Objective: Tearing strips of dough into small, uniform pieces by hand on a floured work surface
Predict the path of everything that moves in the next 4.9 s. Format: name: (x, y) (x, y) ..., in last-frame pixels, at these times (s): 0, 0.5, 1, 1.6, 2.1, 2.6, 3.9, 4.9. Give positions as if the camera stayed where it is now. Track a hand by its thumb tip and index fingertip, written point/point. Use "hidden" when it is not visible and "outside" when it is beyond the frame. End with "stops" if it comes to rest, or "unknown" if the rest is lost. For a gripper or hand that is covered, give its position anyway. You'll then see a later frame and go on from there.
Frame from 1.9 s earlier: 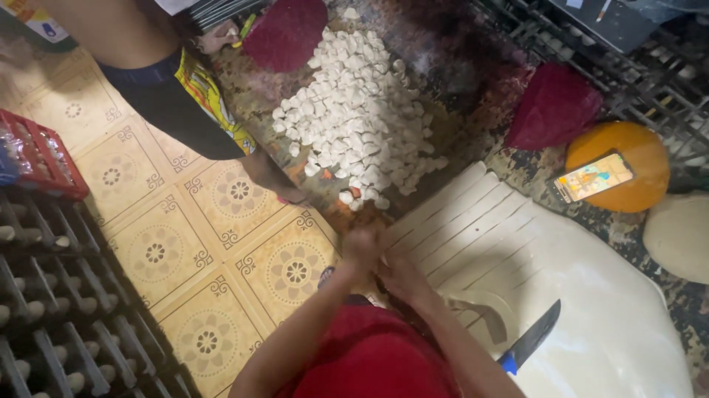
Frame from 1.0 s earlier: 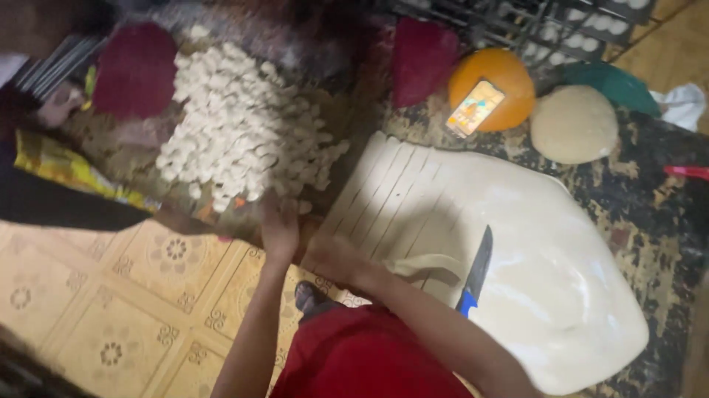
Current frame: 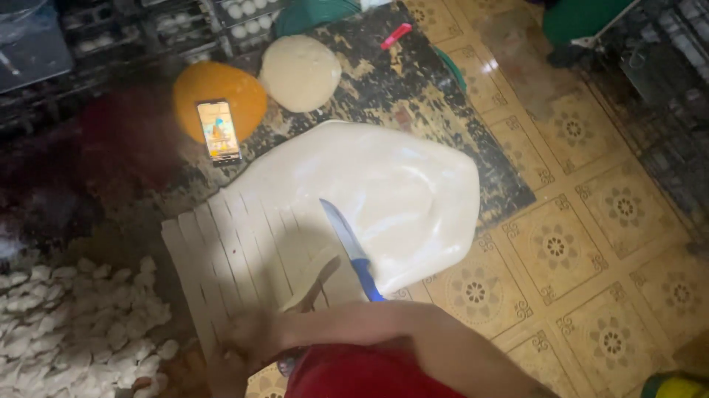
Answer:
dough strip: (299, 296) (295, 298) (285, 303) (285, 307) (285, 296) (276, 299) hidden hidden
left hand: (233, 351)/(227, 344) (147, 360)/(146, 358) (207, 343)/(206, 345) (236, 347)/(232, 348) (174, 329)/(175, 348) (233, 345)/(225, 339) (230, 310)/(252, 325) (233, 341)/(225, 340)
right hand: (241, 371)/(230, 353) (191, 358)/(192, 371) (221, 376)/(231, 354) (202, 379)/(204, 348) (227, 357)/(225, 358) (232, 368)/(241, 357) (216, 344)/(183, 326) (259, 332)/(255, 339)

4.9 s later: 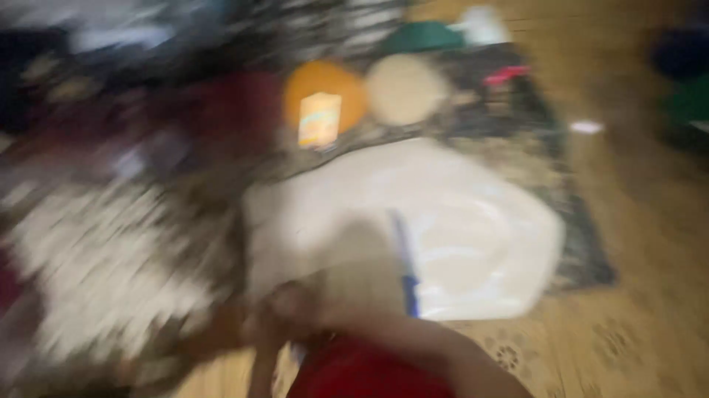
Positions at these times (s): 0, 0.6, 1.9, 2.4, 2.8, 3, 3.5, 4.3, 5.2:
dough strip: (252, 247) (252, 247) (252, 247) (252, 247) (252, 247) (252, 247) (252, 247) (232, 248) (262, 311)
left hand: (273, 309)/(267, 305) (264, 308)/(246, 297) (218, 301)/(221, 309) (253, 319)/(262, 321) (272, 318)/(263, 321) (187, 286)/(160, 288) (246, 270)/(245, 265) (209, 244)/(203, 241) (212, 334)/(207, 331)
right hand: (312, 307)/(306, 311) (253, 310)/(252, 296) (249, 338)/(254, 319) (276, 322)/(274, 299) (277, 313)/(280, 308) (216, 384)/(223, 378) (279, 296)/(280, 293) (215, 274)/(222, 266) (299, 278)/(298, 275)

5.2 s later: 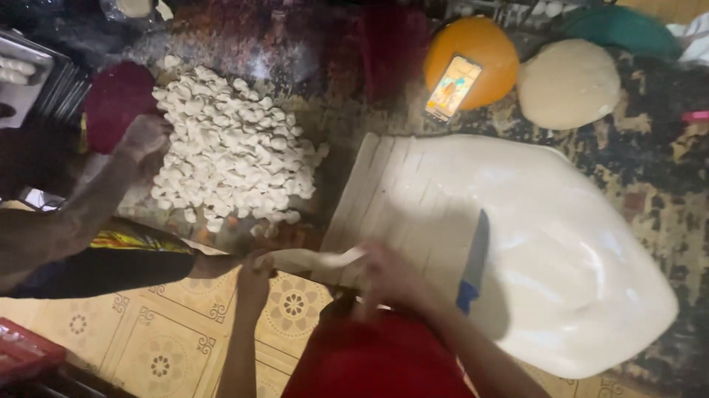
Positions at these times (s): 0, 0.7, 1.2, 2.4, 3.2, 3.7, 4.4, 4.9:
dough strip: (319, 260) (409, 231) (414, 227) (414, 228) (415, 230) (417, 236) (423, 227) (423, 229)
left hand: (272, 259)/(268, 253) (321, 240)/(317, 249) (332, 256)/(328, 262) (320, 218)/(316, 228) (320, 210)/(318, 222) (325, 219)/(323, 232) (335, 232)/(330, 248) (343, 237)/(341, 244)
right hand: (366, 251)/(365, 246) (332, 268)/(329, 254) (311, 271)/(320, 254) (321, 266)/(323, 265) (326, 259)/(334, 252) (333, 271)/(341, 268) (340, 261)/(347, 262) (334, 252)/(337, 236)

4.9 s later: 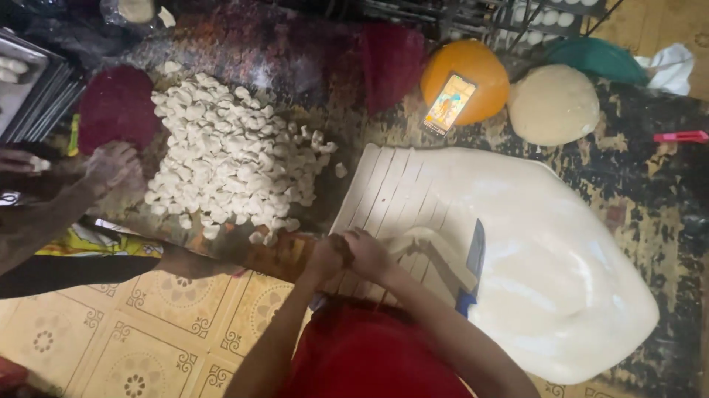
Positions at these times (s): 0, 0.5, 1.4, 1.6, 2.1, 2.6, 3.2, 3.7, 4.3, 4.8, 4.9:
dough strip: (425, 235) (423, 243) (424, 240) (422, 242) (427, 248) (416, 252) (420, 258) (423, 267) (423, 269) (408, 267) (409, 270)
left hand: (347, 242)/(345, 250) (328, 206)/(308, 198) (343, 236)/(338, 236) (342, 243)/(336, 252) (348, 239)/(343, 237) (330, 213)/(320, 228) (343, 232)/(336, 244) (351, 250)/(352, 248) (350, 242)/(342, 245) (332, 214)/(324, 227) (334, 212)/(321, 207)
right hand: (339, 257)/(341, 241) (338, 260)/(341, 251) (344, 243)/(341, 226) (344, 264)/(349, 257) (344, 230)/(334, 236) (341, 266)/(344, 264) (352, 257)/(353, 254) (358, 256)/(349, 242) (348, 235)/(344, 238) (351, 274)/(334, 266) (340, 260)/(338, 242)

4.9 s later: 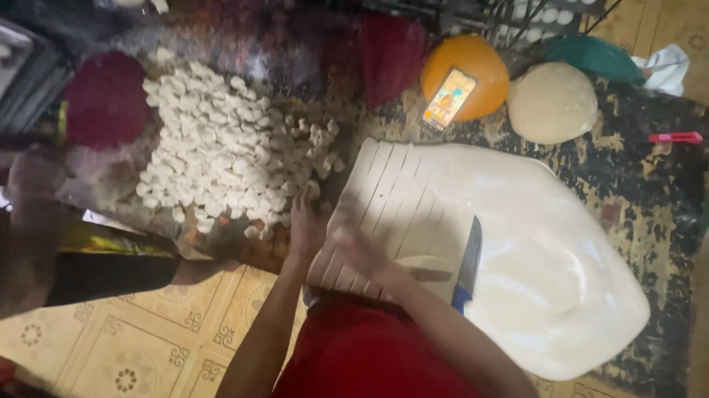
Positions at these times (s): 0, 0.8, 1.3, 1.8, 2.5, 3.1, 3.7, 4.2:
dough strip: (408, 263) (418, 259) (411, 257) (400, 258) (392, 252) (395, 257) (361, 257) hidden
left hand: (333, 203)/(319, 198) (338, 211)/(323, 192) (352, 224)/(346, 237) (340, 238)/(342, 240) (329, 205)/(317, 205) (342, 225)/(335, 239) (351, 236)/(346, 243) (333, 197)/(315, 179)
right hand: (338, 252)/(337, 233) (348, 221)/(347, 233) (360, 260)/(363, 255) (337, 256)/(341, 235) (334, 255)/(339, 246) (350, 261)/(354, 263) (346, 240)/(345, 235) (342, 229)/(347, 225)

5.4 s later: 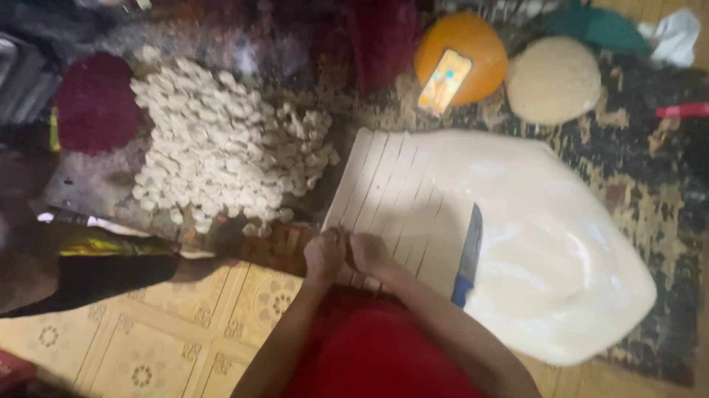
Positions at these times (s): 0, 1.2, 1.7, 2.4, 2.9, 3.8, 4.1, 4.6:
dough strip: (345, 191) (345, 191) (345, 191) (345, 191) (345, 191) (332, 188) (323, 173) (272, 219)
left hand: (343, 226)/(339, 237) (315, 191)/(294, 170) (338, 227)/(332, 241) (346, 239)/(344, 244) (328, 208)/(325, 223) (362, 132)/(359, 122) (342, 154)/(335, 150) (243, 260)/(238, 253)
right hand: (346, 242)/(351, 253) (324, 246)/(328, 227) (340, 244)/(349, 252) (343, 263)/(347, 249) (345, 266)/(356, 266) (324, 237)/(328, 233) (303, 205)/(310, 203) (314, 218)/(322, 208)

